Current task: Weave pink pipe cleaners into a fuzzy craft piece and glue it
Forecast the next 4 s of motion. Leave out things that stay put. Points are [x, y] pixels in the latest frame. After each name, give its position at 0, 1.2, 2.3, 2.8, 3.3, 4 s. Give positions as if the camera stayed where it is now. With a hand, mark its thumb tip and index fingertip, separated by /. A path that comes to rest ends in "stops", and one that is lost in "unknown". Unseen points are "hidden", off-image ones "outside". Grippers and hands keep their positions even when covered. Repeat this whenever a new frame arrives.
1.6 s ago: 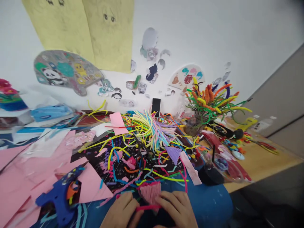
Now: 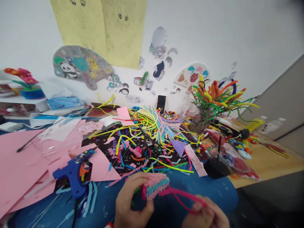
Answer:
pink woven pipe cleaner craft piece: [155, 186] [163, 192] [194, 179] [190, 178] [186, 177] [180, 174]
hot pink pipe cleaner: [186, 199] [174, 196] [213, 189] [207, 185] [201, 182] [193, 178]
left hand: [146, 192]/[148, 183] [148, 196]/[153, 191] [123, 178]/[124, 192] unknown
right hand: [206, 209]/[201, 208] [158, 199]/[161, 190] [197, 185]/[197, 180] unknown

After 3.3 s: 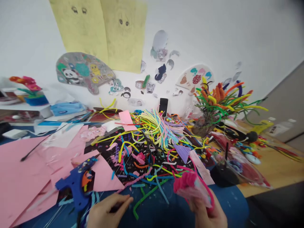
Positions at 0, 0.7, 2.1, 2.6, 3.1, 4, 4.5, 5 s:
pink woven pipe cleaner craft piece: [192, 188] [186, 186] hidden hidden [188, 214] outside outside outside
hot pink pipe cleaner: [209, 194] [201, 191] hidden hidden outside hidden hidden outside
left hand: [130, 198]/[128, 202] [126, 190]/[127, 182] [137, 210]/[134, 227] [140, 222]/outside [135, 224]/outside outside outside/[176, 214] unknown
right hand: [193, 194]/[192, 189] [185, 190]/[187, 185] unknown

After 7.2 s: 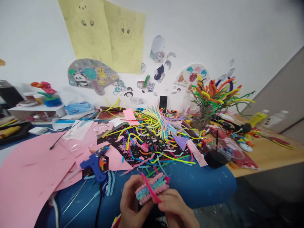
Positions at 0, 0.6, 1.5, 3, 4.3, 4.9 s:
pink woven pipe cleaner craft piece: [152, 189] [148, 182] [148, 184] [139, 185] [151, 201] [149, 205]
hot pink pipe cleaner: [151, 190] [148, 199] [149, 197] [155, 206] outside outside
left hand: [152, 198]/[142, 182] [143, 192]/[135, 181] unknown
right hand: [166, 209]/[158, 209] [159, 202]/[154, 187] [155, 200]/[152, 198] [160, 189]/[157, 189] [158, 203]/[157, 203] [159, 208]/[164, 201]

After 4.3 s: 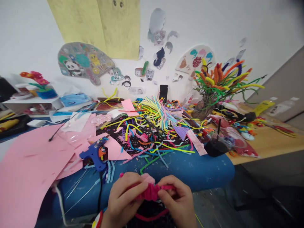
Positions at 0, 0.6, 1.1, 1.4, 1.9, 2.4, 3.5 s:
pink woven pipe cleaner craft piece: [148, 189] [146, 193] [140, 193] [139, 191] [145, 187] [142, 197] [141, 207]
hot pink pipe cleaner: [154, 215] [168, 225] [157, 194] [154, 196] [153, 198] [153, 204] hidden
left hand: [144, 191]/[147, 186] [145, 197]/[152, 197] [140, 202]/[138, 196] [131, 203]/[137, 196] [129, 196]/[136, 192] [129, 206]/[137, 203] [129, 218]/[136, 213]
right hand: [155, 190]/[155, 190] [155, 196]/[161, 188] [140, 209]/[142, 188] [147, 199]/[146, 189] [151, 194]/[147, 187] [150, 202]/[147, 197] [149, 216]/[145, 208]

